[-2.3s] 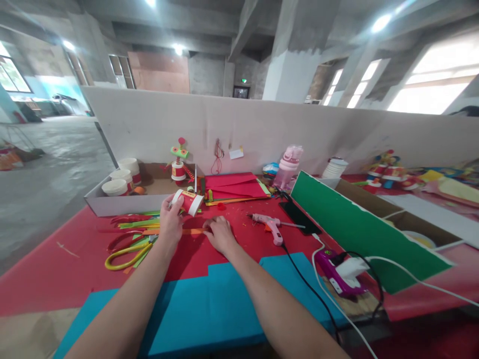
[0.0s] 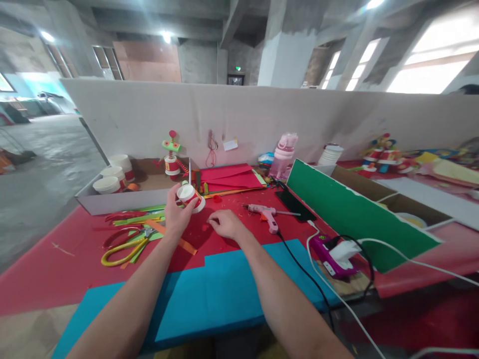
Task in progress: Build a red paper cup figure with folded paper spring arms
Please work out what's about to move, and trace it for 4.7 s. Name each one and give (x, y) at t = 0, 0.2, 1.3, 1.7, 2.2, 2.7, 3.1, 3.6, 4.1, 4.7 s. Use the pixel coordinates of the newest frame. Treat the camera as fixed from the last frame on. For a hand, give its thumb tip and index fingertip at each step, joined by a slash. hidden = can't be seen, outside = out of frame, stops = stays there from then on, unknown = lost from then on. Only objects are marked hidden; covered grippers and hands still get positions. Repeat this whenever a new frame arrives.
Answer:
red and white paper cup: (190, 198) (191, 199) (196, 203) (195, 203) (195, 204) (195, 203) (194, 202) (193, 202) (220, 208) (222, 212)
left hand: (195, 198)/(181, 185) (197, 200)/(184, 186) (201, 203)/(191, 190) (200, 203)/(190, 191) (200, 203)/(190, 191) (200, 203)/(190, 191) (200, 202)/(190, 191) (199, 202)/(188, 190) (225, 211)/(218, 196) (206, 184)/(207, 187)
right hand: (213, 220)/(209, 223) (225, 212)/(222, 216) (218, 220)/(218, 220) (223, 216)/(221, 217) (213, 230)/(214, 231) (215, 223)/(213, 227) (219, 221)/(224, 231) (211, 214)/(208, 219) (239, 193)/(232, 195) (239, 193)/(232, 196)

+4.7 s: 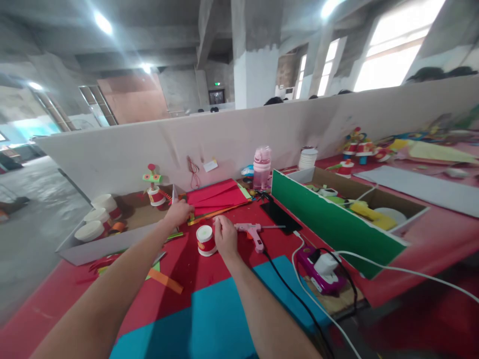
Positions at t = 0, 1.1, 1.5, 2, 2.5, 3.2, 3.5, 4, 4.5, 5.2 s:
pink hot glue gun: (251, 232) (251, 232) (251, 232) (251, 232) (251, 232) (251, 232) (249, 232) (250, 219) (214, 232) (205, 234)
left hand: (189, 212)/(191, 215) (182, 238)/(180, 235) (182, 239)/(181, 238) (182, 240)/(181, 239) (182, 240)/(182, 237) (182, 241)/(184, 237) (183, 240)/(183, 235) (177, 240)/(177, 235) (181, 242)/(181, 237) (183, 242)/(182, 237)
right hand: (219, 219)/(213, 223) (213, 220)/(211, 217) (194, 237)/(202, 223) (195, 241)/(202, 224) (200, 245)/(199, 224) (204, 235)/(207, 220) (247, 229)/(251, 230) (251, 233)/(254, 229) (210, 239)/(215, 237) (202, 241)/(207, 235)

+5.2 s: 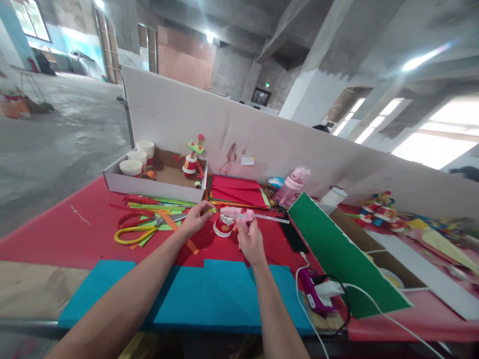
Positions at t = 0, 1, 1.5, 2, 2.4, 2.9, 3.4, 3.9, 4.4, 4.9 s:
pink hot glue gun: (239, 216) (242, 216) (268, 220) (263, 229) stops
right hand: (239, 221)/(240, 218) (242, 220)/(242, 221) (261, 224)/(263, 226) (261, 231)/(267, 233) (227, 215)/(230, 208) (221, 222)/(226, 211) stops

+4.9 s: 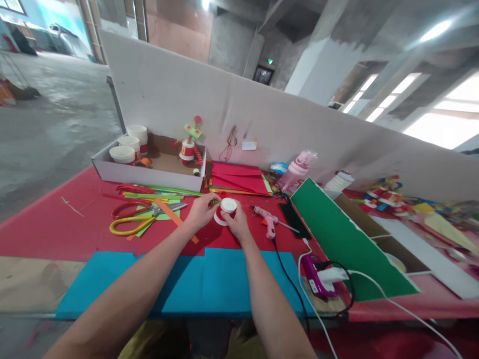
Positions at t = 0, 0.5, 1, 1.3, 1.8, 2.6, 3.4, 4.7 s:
left hand: (217, 205)/(221, 203) (217, 205)/(222, 203) (217, 205)/(222, 203) (218, 205)/(222, 203) (220, 206)/(222, 198) (213, 171)/(215, 175) (214, 178)/(215, 182) (219, 193)/(220, 192)
right hand: (222, 211)/(227, 201) (222, 211)/(228, 201) (223, 211)/(227, 202) (223, 211)/(227, 202) (223, 210)/(228, 198) (244, 205)/(237, 204) (250, 204)/(245, 198) (265, 199)/(259, 196)

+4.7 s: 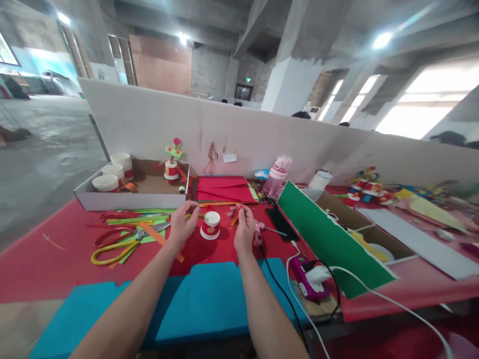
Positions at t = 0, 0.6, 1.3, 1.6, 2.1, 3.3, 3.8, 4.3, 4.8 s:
pink hot glue gun: (257, 230) (257, 230) (256, 221) (259, 222) (262, 220) (256, 236) (253, 237) (253, 236) (258, 227)
red-orange folded paper spring: (189, 211) (224, 232) (219, 231) (218, 237) (218, 241) (223, 232) (224, 233) (225, 233) (227, 242)
red-yellow folded paper spring: (235, 219) (238, 235) (242, 256) stops
left hand: (198, 209)/(199, 208) (227, 237)/(223, 233) (222, 234)/(220, 232) (225, 238)/(224, 233) (225, 237)/(224, 232) (228, 237)/(225, 232) stops
right hand: (242, 209)/(237, 206) (227, 236)/(226, 231) (257, 229)/(258, 226) (260, 226)/(260, 225) (256, 237)/(258, 227) (258, 245)/(256, 254) (255, 244)/(256, 253) (255, 243)/(257, 254) (254, 231)/(253, 235)

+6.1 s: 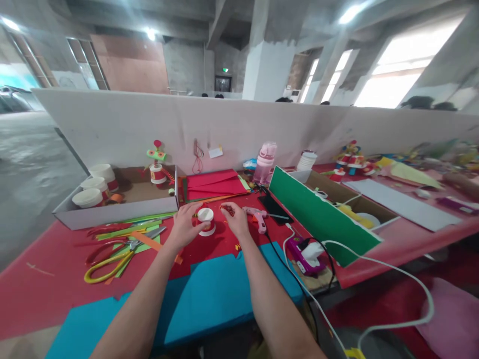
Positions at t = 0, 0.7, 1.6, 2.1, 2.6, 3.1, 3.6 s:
left hand: (207, 220)/(204, 203) (208, 221)/(206, 205) (209, 221)/(207, 204) (208, 220)/(207, 205) (209, 220)/(207, 204) (184, 205)/(182, 197) (170, 207)/(175, 205)
right hand: (223, 207)/(222, 204) (220, 213)/(215, 211) (218, 214)/(214, 211) (217, 213)/(213, 211) (217, 213)/(213, 211) (235, 202)/(229, 199) (237, 203)/(234, 212)

